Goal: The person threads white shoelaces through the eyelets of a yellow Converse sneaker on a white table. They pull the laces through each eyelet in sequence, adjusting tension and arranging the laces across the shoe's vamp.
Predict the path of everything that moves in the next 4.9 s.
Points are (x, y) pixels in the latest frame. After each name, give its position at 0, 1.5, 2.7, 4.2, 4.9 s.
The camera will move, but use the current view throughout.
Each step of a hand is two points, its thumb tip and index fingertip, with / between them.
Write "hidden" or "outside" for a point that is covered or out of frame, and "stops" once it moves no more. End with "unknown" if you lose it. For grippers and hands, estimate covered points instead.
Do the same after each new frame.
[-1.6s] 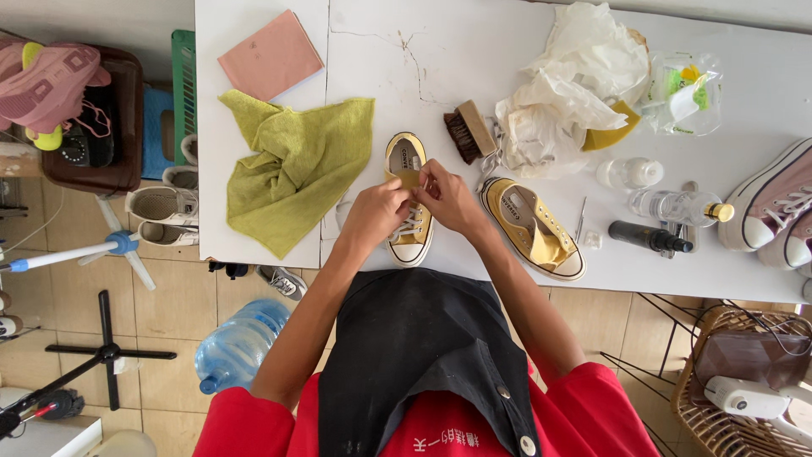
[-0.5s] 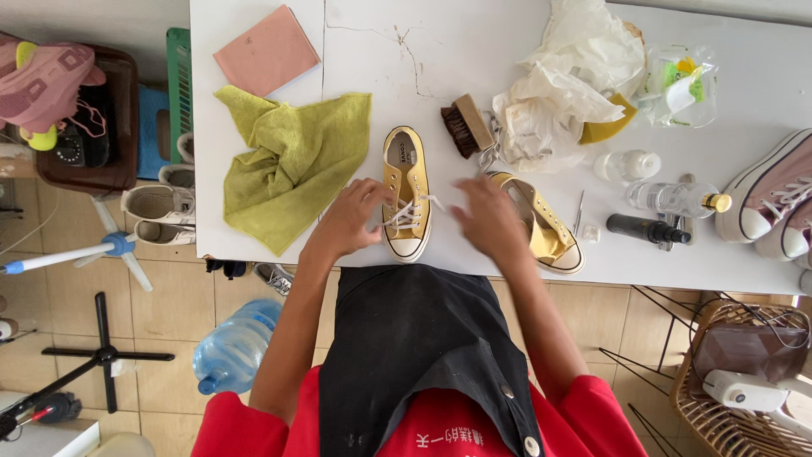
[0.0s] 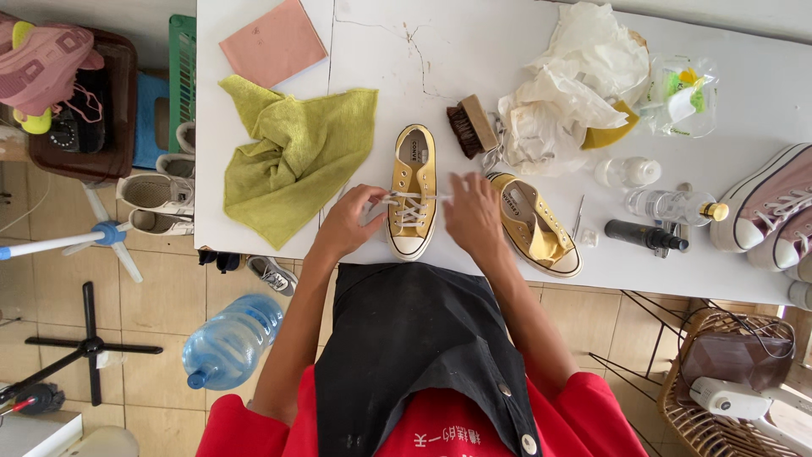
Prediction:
white shoelace: (409, 208) (409, 211) (430, 264) (407, 216) (404, 209)
left hand: (386, 217)/(387, 196) (368, 205)/(366, 217) (448, 181)/(454, 167) (405, 194)/(398, 179) (391, 185)/(390, 186)
right hand: (445, 204)/(451, 180) (451, 197)/(448, 201) (495, 148)/(494, 141) (408, 188)/(411, 189) (404, 209)/(411, 196)

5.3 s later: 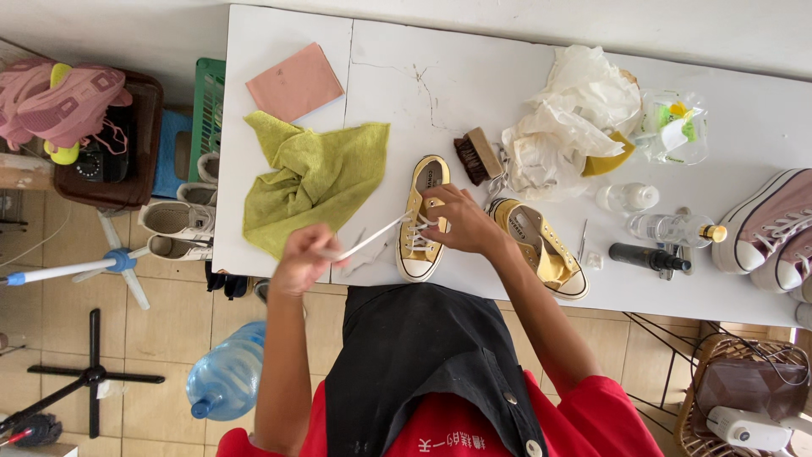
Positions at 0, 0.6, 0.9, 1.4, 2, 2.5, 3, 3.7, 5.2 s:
white shoelace: (409, 228) (420, 232) (420, 232) (419, 229) (423, 239) stops
left hand: (323, 244)/(325, 248) (411, 207)/(407, 207) (403, 204)/(401, 209) (407, 229)/(401, 204) (440, 239)/(437, 227) (400, 225)/(397, 213) (433, 227)/(434, 219) (424, 208)/(426, 209) (429, 217)/(426, 215)
right hand: (423, 236)/(438, 227) (438, 215)/(429, 213) (429, 198)/(420, 197) (428, 205)/(431, 196) (441, 227)/(433, 226) (427, 227)/(426, 225) (436, 222)/(425, 218) (448, 204)/(450, 190) (440, 213)/(442, 214)

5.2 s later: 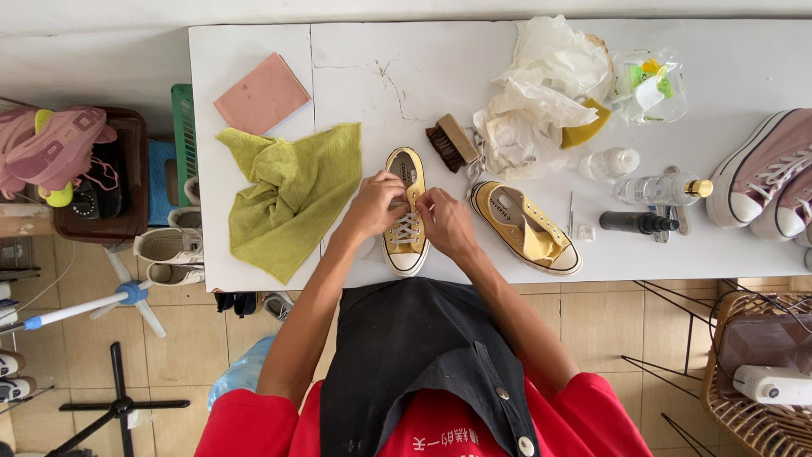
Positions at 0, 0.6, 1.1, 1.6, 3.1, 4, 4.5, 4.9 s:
white shoelace: (406, 226) (403, 223) (401, 222) (398, 222) (381, 242) (396, 225) stops
left hand: (409, 209)/(406, 208) (392, 220)/(387, 220) (388, 227)/(382, 214) (375, 209)/(380, 194) (373, 165)/(374, 147) (384, 214)/(369, 190) (389, 204)/(376, 190) (380, 196)/(378, 197)
right hand: (417, 204)/(420, 205) (412, 211)/(421, 203) (423, 192)/(432, 182) (438, 202)/(441, 185) (404, 141)/(399, 134) (413, 186)/(409, 182) (387, 197)/(387, 197) (389, 210)/(377, 188)

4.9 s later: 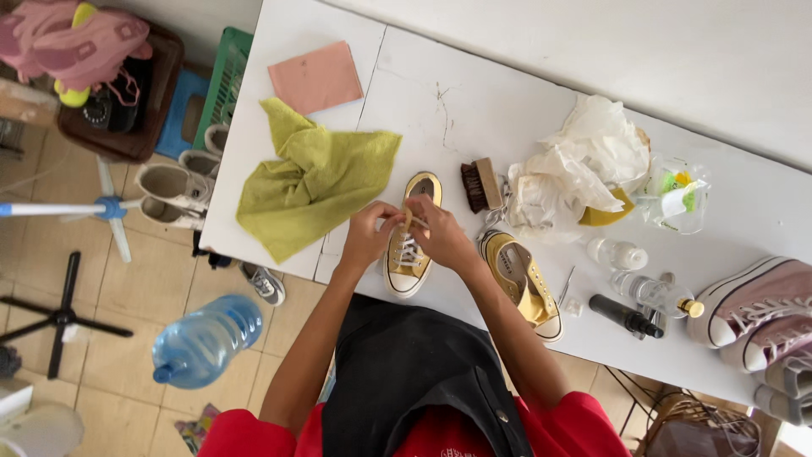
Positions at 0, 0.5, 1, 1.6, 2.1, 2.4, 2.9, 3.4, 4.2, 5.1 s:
left hand: (404, 215)/(402, 215) (369, 241)/(372, 226) (397, 216)/(398, 224) (396, 216)/(398, 224) (422, 231)/(420, 229) (406, 240)/(413, 232) (418, 244)/(412, 240) (433, 243)/(433, 240) (427, 220)/(425, 218) (435, 219)/(432, 218)
right hand: (408, 230)/(404, 206) (426, 239)/(425, 209) (441, 215)/(442, 226) (408, 227)/(404, 224) (472, 245)/(472, 244) (426, 243)/(426, 240) (430, 245)/(438, 235) (432, 242)/(430, 241) (458, 206)/(439, 218) (437, 219)/(438, 219)

